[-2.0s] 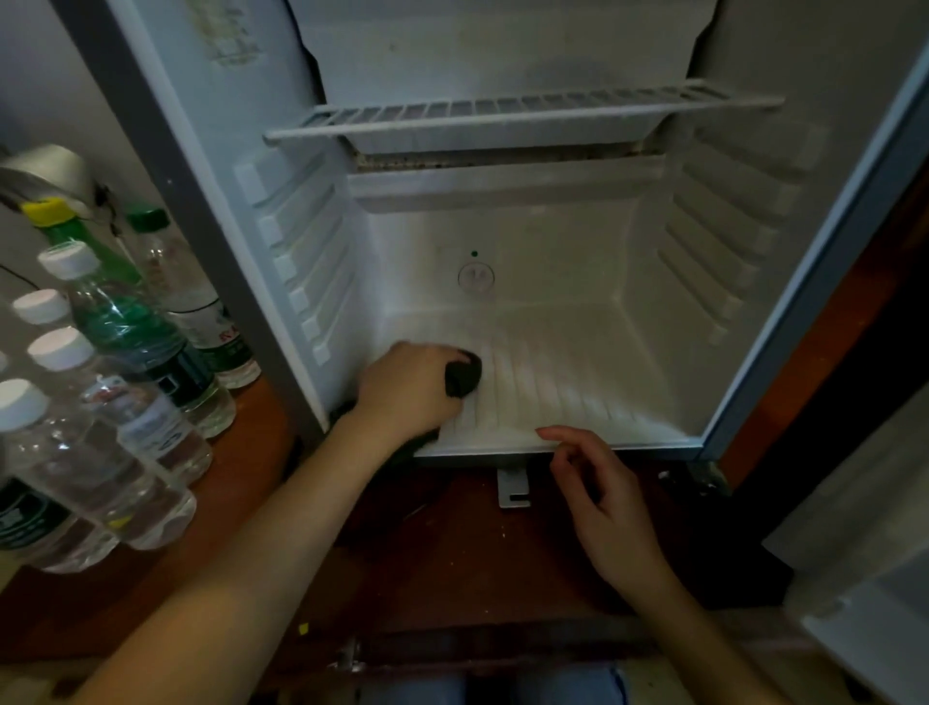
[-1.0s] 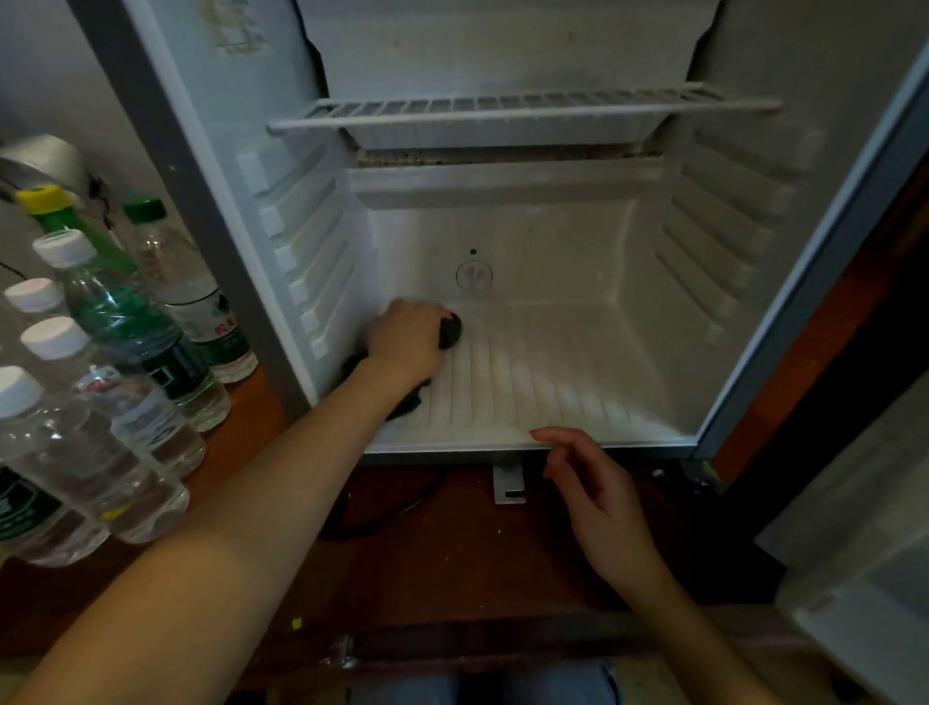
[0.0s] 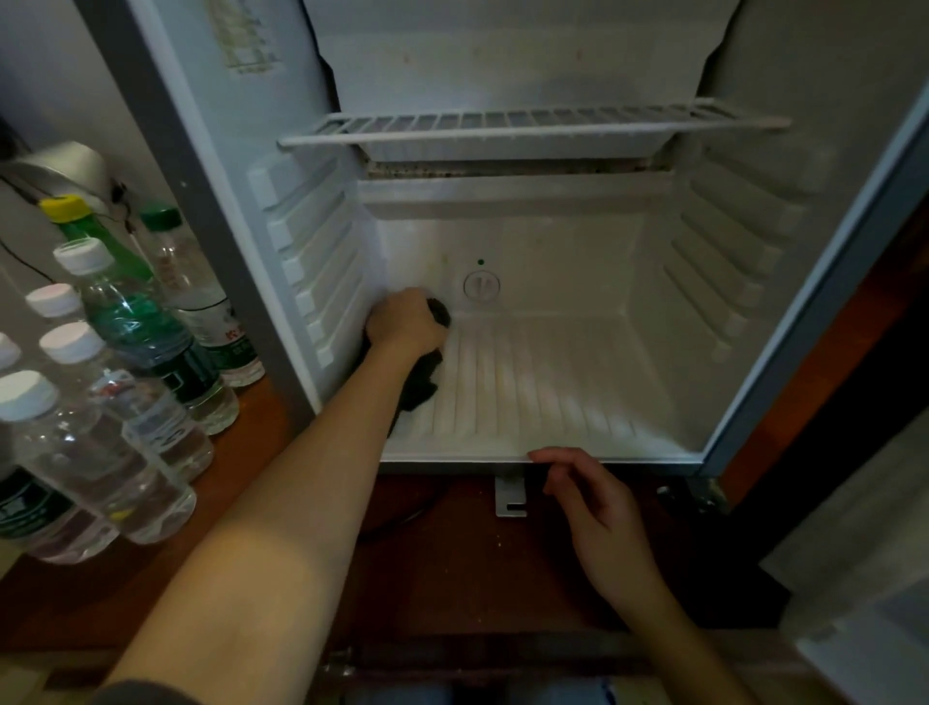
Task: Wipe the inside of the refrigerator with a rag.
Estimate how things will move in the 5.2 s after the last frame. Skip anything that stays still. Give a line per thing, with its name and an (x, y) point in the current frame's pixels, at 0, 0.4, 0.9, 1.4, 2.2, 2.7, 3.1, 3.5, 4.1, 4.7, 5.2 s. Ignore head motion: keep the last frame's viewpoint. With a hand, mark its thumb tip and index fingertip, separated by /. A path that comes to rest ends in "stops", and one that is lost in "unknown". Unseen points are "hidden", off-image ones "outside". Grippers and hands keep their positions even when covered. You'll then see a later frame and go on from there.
dark green rag: (409, 356) (418, 397) (419, 388) (427, 347) (416, 404) (412, 386) (426, 349) (412, 452) (434, 412) (424, 466) (431, 407)
left hand: (437, 332)/(429, 313) (455, 364)/(455, 321) (448, 368)/(462, 353) (464, 333)/(469, 312) (449, 390)/(476, 363) (450, 360)/(453, 355) (456, 335)/(458, 331) (455, 426)/(489, 393) (480, 412)/(510, 389) (473, 462)/(514, 425) (482, 358)/(479, 344)

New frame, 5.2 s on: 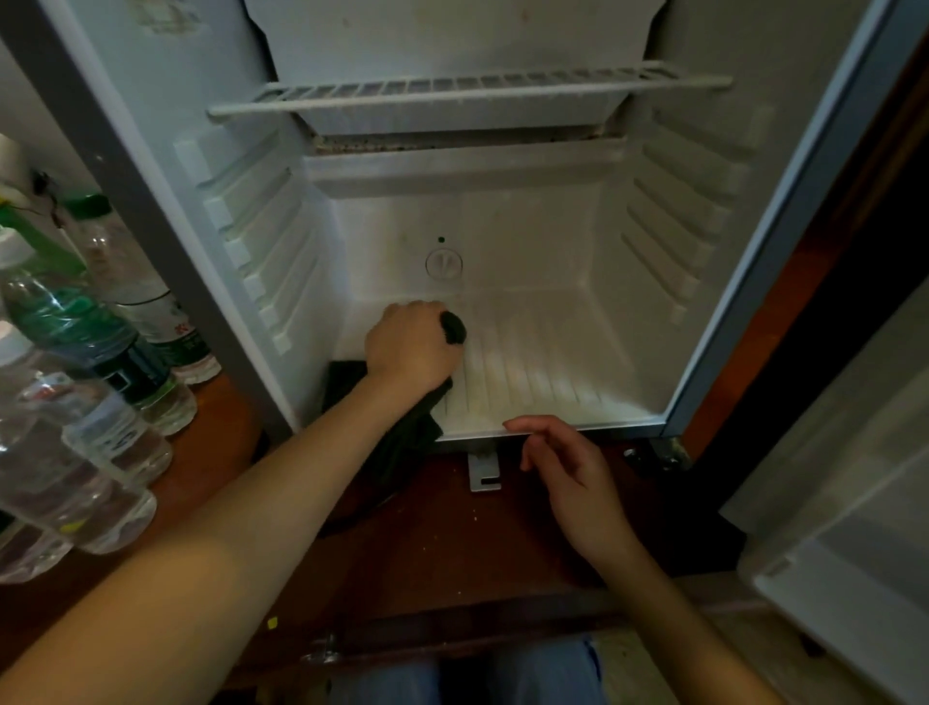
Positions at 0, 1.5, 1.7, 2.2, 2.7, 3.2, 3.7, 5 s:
dark green rag: (399, 390) (471, 557) (400, 434) (400, 396) (406, 403) (393, 322) (399, 309) (435, 309)
left hand: (448, 337)/(444, 323) (513, 490)/(515, 470) (417, 377)/(400, 323) (471, 420)/(472, 373) (467, 427)/(481, 392) (436, 295)/(424, 291) (453, 286)/(438, 292) (483, 309)/(489, 295)
right hand: (531, 432)/(507, 425) (497, 463)/(468, 449) (547, 414)/(535, 385) (558, 430)/(549, 401) (562, 437)/(551, 405) (560, 438)/(552, 404) (561, 435)/(551, 406) (557, 437)/(542, 412)

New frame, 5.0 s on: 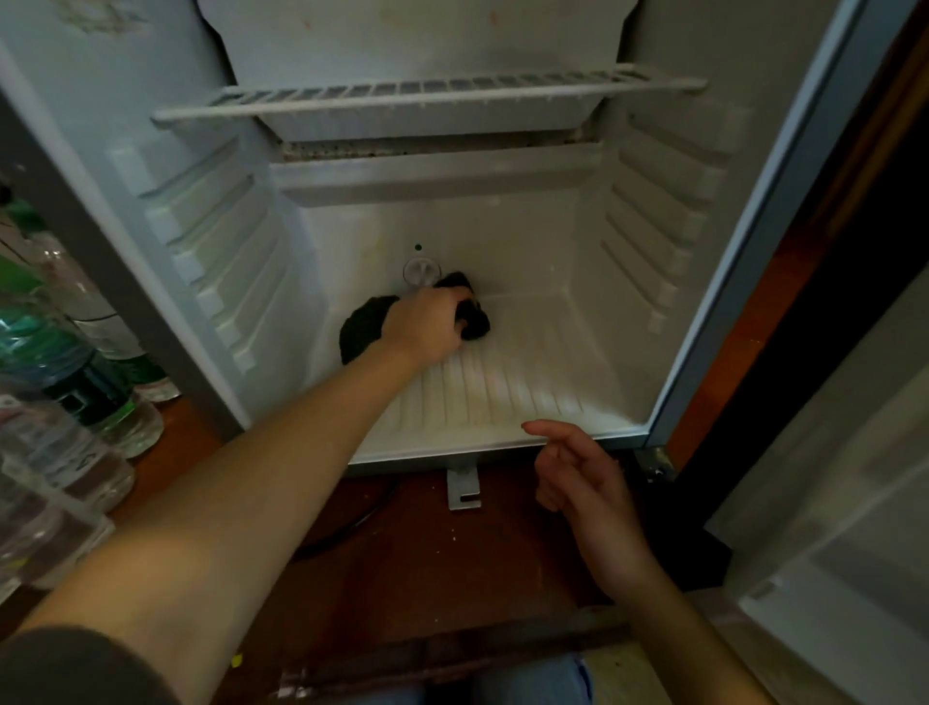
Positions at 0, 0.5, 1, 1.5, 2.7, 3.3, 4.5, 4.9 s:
dark green rag: (414, 320) (412, 491) (416, 485) (416, 492) (403, 316) (435, 360) (429, 361) (435, 417)
left hand: (462, 319)/(469, 305) (477, 499)/(504, 477) (385, 390)/(424, 377) (403, 400)/(437, 378) (453, 295)/(447, 277) (501, 369)/(511, 345) (492, 373)/(504, 346) (462, 411)/(476, 370)
right hand: (537, 453)/(521, 427) (543, 452)/(525, 426) (486, 421)/(463, 390) (449, 460)/(400, 390) (548, 469)/(536, 422) (550, 472)/(532, 430) (557, 453)/(543, 426) (570, 446)/(560, 418)

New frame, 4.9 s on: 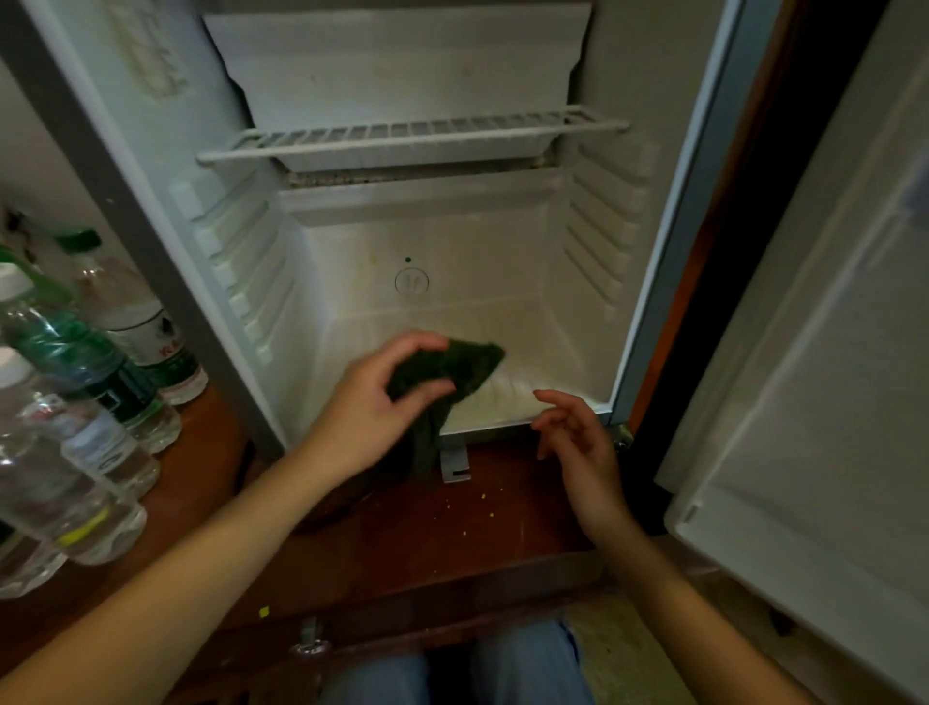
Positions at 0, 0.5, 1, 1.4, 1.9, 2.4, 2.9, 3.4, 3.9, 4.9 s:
dark green rag: (428, 392) (437, 424) (464, 440) (457, 430) (439, 336) (457, 315) (467, 302) (491, 364) (503, 324) (460, 414)
left hand: (450, 388)/(460, 353) (399, 355)/(411, 328) (455, 400)/(362, 326) (492, 434)/(491, 369) (476, 350)/(455, 299) (492, 316)/(481, 301) (504, 305)/(496, 280) (534, 365)/(524, 346) (550, 317)/(537, 314) (466, 359)/(471, 356)
right hand: (543, 422)/(533, 397) (455, 455)/(458, 403) (479, 466)/(497, 388) (495, 418)/(497, 381) (531, 437)/(532, 401) (535, 442)/(533, 405) (536, 433)/(529, 410) (541, 435)/(530, 412) (544, 433)/(533, 411) (428, 464)/(485, 371)

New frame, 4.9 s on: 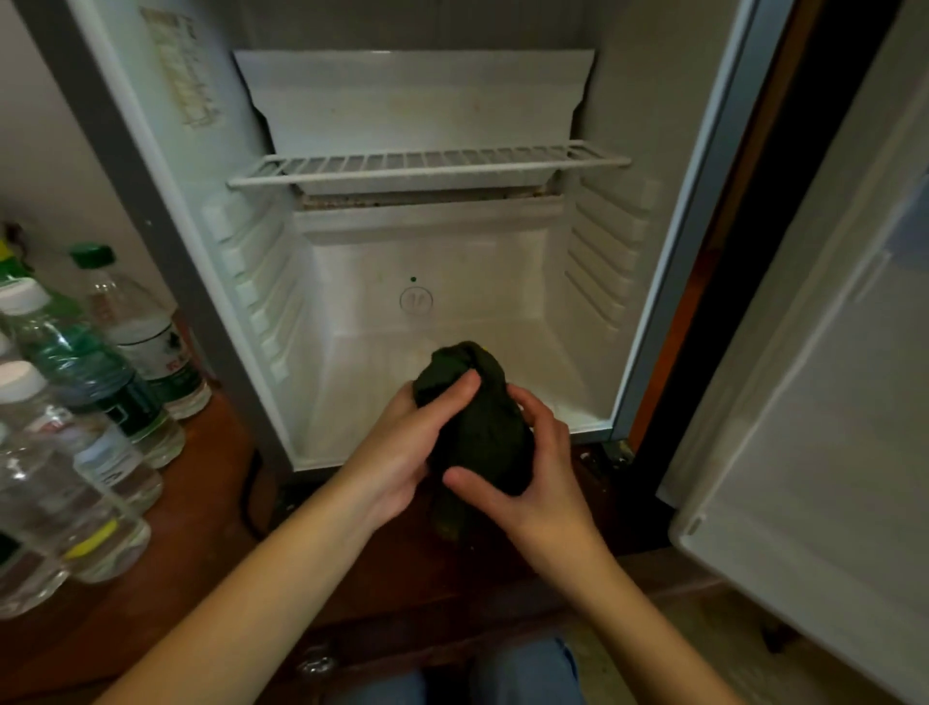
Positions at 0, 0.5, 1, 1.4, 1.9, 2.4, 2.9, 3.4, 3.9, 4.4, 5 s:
dark green rag: (473, 429) (472, 431) (470, 433) (451, 451) (414, 353) (454, 333) (455, 348) (494, 339) (522, 442) (507, 468) (557, 391)

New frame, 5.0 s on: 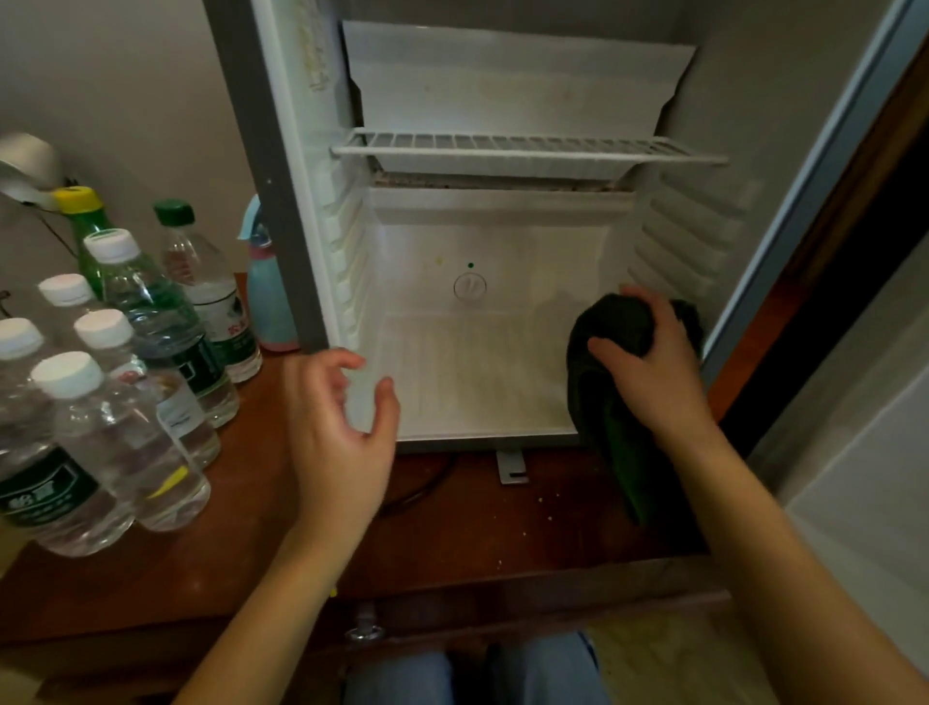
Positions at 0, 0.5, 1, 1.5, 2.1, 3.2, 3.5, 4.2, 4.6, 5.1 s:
dark green rag: (627, 385) (522, 356) (528, 361) (489, 377) (563, 408) (505, 394) (495, 369) (536, 433) (537, 370) (517, 362)
left hand: (387, 378)/(357, 359) (364, 368)/(287, 323) (364, 368)/(299, 323) (363, 369)/(293, 324) (362, 368)/(290, 321) (364, 369)/(294, 320) stops
right hand: (592, 333)/(623, 280) (483, 328)/(503, 307) (496, 334)/(491, 315) (461, 362)/(451, 334) (521, 386)/(510, 359) (466, 388)/(454, 370) (458, 359)/(443, 337) (496, 418)/(463, 392) (505, 359)/(486, 333) (483, 347)/(474, 326)

